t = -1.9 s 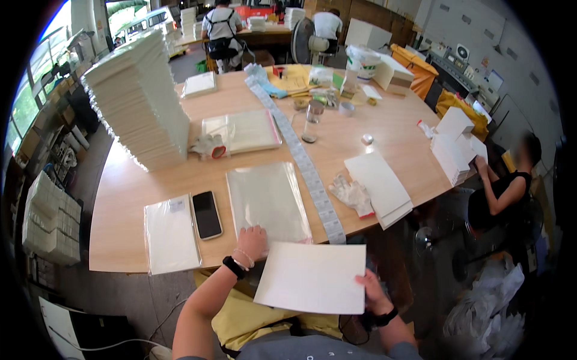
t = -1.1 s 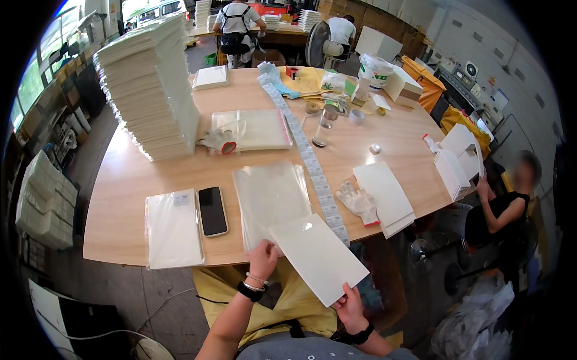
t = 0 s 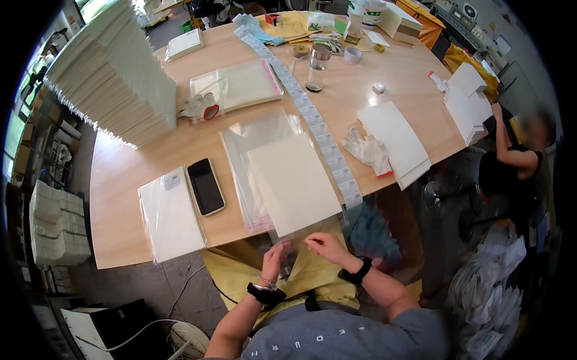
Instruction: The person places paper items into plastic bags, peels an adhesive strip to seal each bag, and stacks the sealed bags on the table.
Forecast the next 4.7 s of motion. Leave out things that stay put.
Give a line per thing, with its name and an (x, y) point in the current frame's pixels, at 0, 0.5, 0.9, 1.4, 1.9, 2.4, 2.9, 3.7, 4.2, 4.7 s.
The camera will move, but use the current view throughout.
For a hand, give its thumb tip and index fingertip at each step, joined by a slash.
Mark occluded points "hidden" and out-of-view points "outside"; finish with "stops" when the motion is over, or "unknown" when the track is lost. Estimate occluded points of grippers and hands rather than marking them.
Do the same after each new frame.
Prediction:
white paper sheet: (293, 184) (288, 183) (291, 183) (287, 187) (289, 191) (292, 190) (292, 190) (292, 194) (286, 192) (167, 212)
clear plastic bag: (293, 186) (288, 185) (290, 185) (287, 187) (289, 191) (292, 190) (292, 190) (292, 194) (286, 192) (167, 212)
long strip of labels: (308, 112) (308, 112) (308, 112) (308, 112) (310, 110) (304, 104) (305, 95) (303, 102) stops
small white label sticker: hidden hidden hidden hidden hidden hidden hidden (294, 160) (296, 155) (172, 178)
thin adhesive backing strip: (308, 236) (370, 207) hidden hidden hidden hidden hidden hidden hidden hidden
left hand: (280, 246)/(286, 241) (270, 245)/(279, 246) (273, 246)/(275, 236) (268, 234)/(263, 237) (264, 239)/(256, 238) (347, 200)/(338, 209) (353, 199)/(345, 208) (273, 247)/(272, 244) (271, 239)/(266, 224) (160, 252)/(146, 239)
right hand: (309, 243)/(306, 245) (399, 199)/(395, 200) (348, 223)/(346, 214) (332, 210)/(334, 210) (364, 198)/(369, 199) (368, 209)/(365, 198) (372, 211)/(372, 208) (300, 157)/(302, 150) (334, 222)/(333, 227) (196, 238)/(207, 238)

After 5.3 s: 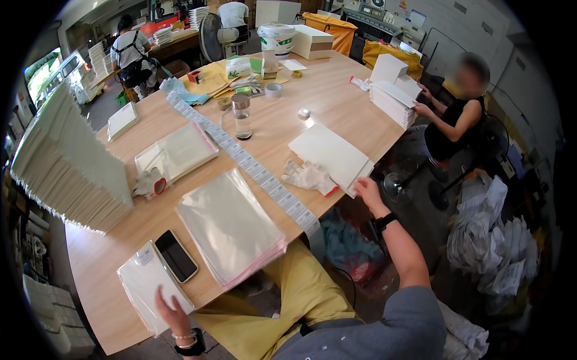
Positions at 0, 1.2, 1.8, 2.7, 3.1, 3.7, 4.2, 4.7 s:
white paper sheet: (330, 156) (300, 258) (285, 247) (249, 230) (248, 227) (245, 231) (246, 237) (252, 240)
clear plastic bag: (230, 225) (224, 222) (227, 223) (248, 231) (248, 230) (244, 233) (246, 237) (252, 240)
left hand: (174, 297)/(159, 287) (230, 257)/(227, 254) (243, 259)/(243, 256) (265, 286)/(265, 280) (250, 290)/(261, 285) (248, 291)/(247, 280) (249, 283)/(245, 288) (246, 289)/(250, 290)
right hand: (354, 183)/(354, 182) (350, 250)/(341, 248) (324, 267)/(321, 268) (282, 270)/(277, 273) (260, 296)/(261, 293) (319, 244)/(316, 238) (296, 243)/(298, 242) (314, 227)/(317, 226)

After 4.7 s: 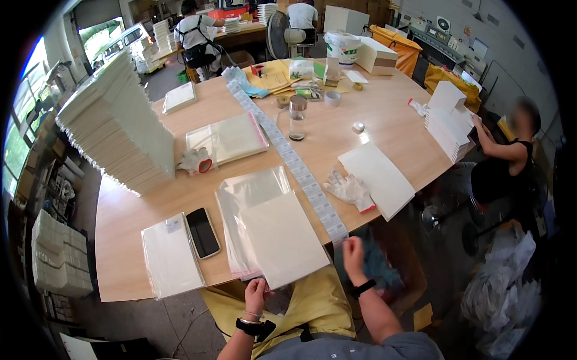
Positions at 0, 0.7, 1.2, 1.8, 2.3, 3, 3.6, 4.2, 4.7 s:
white paper sheet: (284, 238) (283, 237) (286, 241) (286, 242) (172, 252) stops
clear plastic bag: (284, 238) (283, 237) (286, 241) (286, 242) (172, 252) stops
white paper sheet: (378, 178) (378, 178) (378, 178) (378, 178) (378, 178) (378, 178) (389, 173) (318, 260) (314, 254)
clear plastic bag: hidden hidden hidden hidden (266, 221) (266, 221) (266, 214) (263, 210) (264, 215)
small white label sticker: hidden hidden (292, 208) (284, 208) (175, 220) stops
left hand: (263, 281)/(266, 283) (338, 238)/(334, 245) (270, 286)/(264, 279) (278, 284)/(270, 272) (160, 287)/(151, 274) (235, 270)/(234, 261) (263, 250)/(263, 245) (250, 242)/(244, 239) (255, 249)/(260, 245)
right hand: (346, 242)/(349, 241) (359, 247)/(358, 242) (298, 199)/(297, 197) (330, 247)/(333, 245) (200, 278)/(196, 268) (408, 218)/(407, 216) (418, 190)/(416, 188) (358, 275)/(353, 271) (350, 274)/(348, 273)

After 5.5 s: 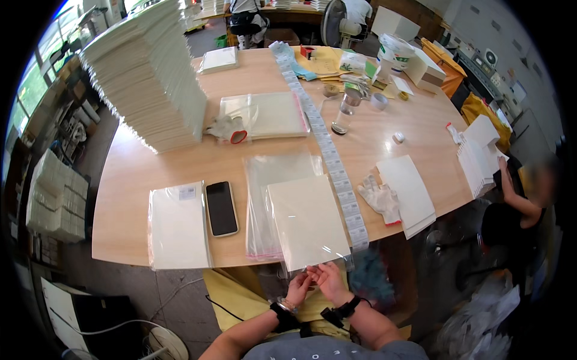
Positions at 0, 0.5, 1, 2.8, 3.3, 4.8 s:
white paper sheet: (307, 221) (306, 219) (302, 221) (306, 228) (310, 228) (179, 224)
clear plastic bag: (306, 222) (306, 222) (302, 223) (306, 228) (310, 228) (179, 224)
long strip of labels: (325, 142) (325, 142) (325, 142) (340, 160) (329, 142) (329, 142)
small white label sticker: hidden hidden hidden (367, 250) (325, 203) (189, 192)
left hand: (311, 278)/(313, 275) (281, 278)/(291, 280) (274, 278)/(278, 276) (362, 243)/(355, 249) (306, 268)/(304, 257) (156, 255)/(150, 244)
right hand: (322, 266)/(318, 263) (291, 284)/(291, 280) (395, 283)/(394, 277) (378, 254)/(378, 248) (338, 199)/(336, 197) (203, 257)/(199, 243)

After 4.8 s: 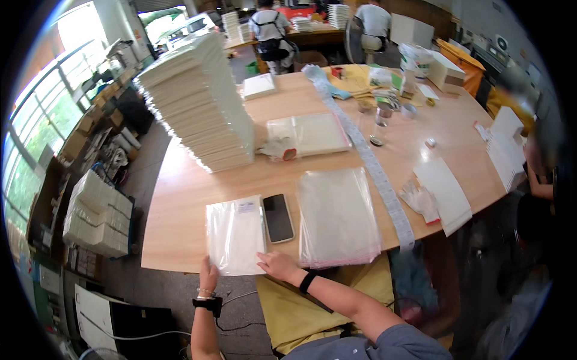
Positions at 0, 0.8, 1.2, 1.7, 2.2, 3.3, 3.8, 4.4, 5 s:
white paper sheet: (443, 192) (443, 192) (443, 192) (443, 192) (444, 186) (382, 256) (377, 244) (362, 245) (356, 228)
clear plastic bag: (338, 216) (338, 216) (338, 216) (338, 216) (338, 216) (337, 208) (338, 215) (357, 230) (357, 229)
long strip of labels: (368, 157) (356, 179) (389, 179) (372, 167) stops
left hand: (211, 266)/(205, 256) (265, 284)/(265, 274) (391, 294)/(395, 279) (370, 301)/(372, 292) (338, 294)/(339, 288) (324, 232)/(319, 231) (339, 243)/(338, 239) (360, 288)/(362, 283) (337, 281)/(343, 281)
right hand: (260, 263)/(256, 252) (390, 279)/(392, 275) (443, 267)/(444, 263) (451, 239)/(451, 235) (450, 220)/(452, 217) (412, 280)/(410, 277) (399, 277)/(396, 275) (372, 285)/(366, 282) (356, 279)/(353, 277)

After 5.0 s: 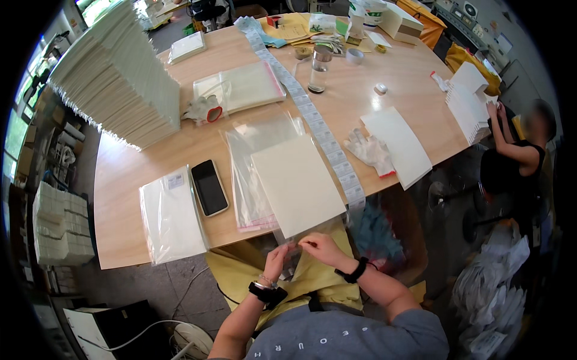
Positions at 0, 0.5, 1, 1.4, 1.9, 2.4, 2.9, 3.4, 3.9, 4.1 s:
white paper sheet: (298, 185) (292, 187) (295, 185) (292, 193) (289, 197) (292, 195) (292, 195) (295, 199) (293, 198) (225, 194)
clear plastic bag: (298, 187) (291, 189) (294, 187) (292, 193) (289, 197) (292, 195) (292, 195) (295, 199) (293, 198) (225, 194)
long strip of labels: (315, 121) (315, 121) (315, 121) (315, 121) (315, 120) (316, 128) (312, 118) (302, 102) stops
small white label sticker: hidden hidden hidden hidden hidden hidden (358, 191) (296, 162) (299, 160) (237, 145)
thin adhesive backing strip: (305, 238) (361, 208) hidden hidden hidden hidden hidden hidden hidden hidden
left hand: (285, 247)/(293, 246) (272, 246)/(285, 247) (279, 249)/(283, 242) (273, 238)/(268, 240) (266, 240)/(270, 244) (331, 209)/(330, 215) (348, 208)/(345, 208) (277, 248)/(275, 244) (276, 242)/(270, 227) (203, 248)/(195, 234)
right hand: (304, 245)/(301, 242) (415, 189)/(411, 188) (344, 225)/(341, 220) (338, 216)/(339, 217) (359, 208)/(360, 206) (366, 211)/(363, 200) (367, 187)/(367, 181) (302, 156)/(303, 150) (338, 226)/(334, 212) (275, 231)/(268, 215)

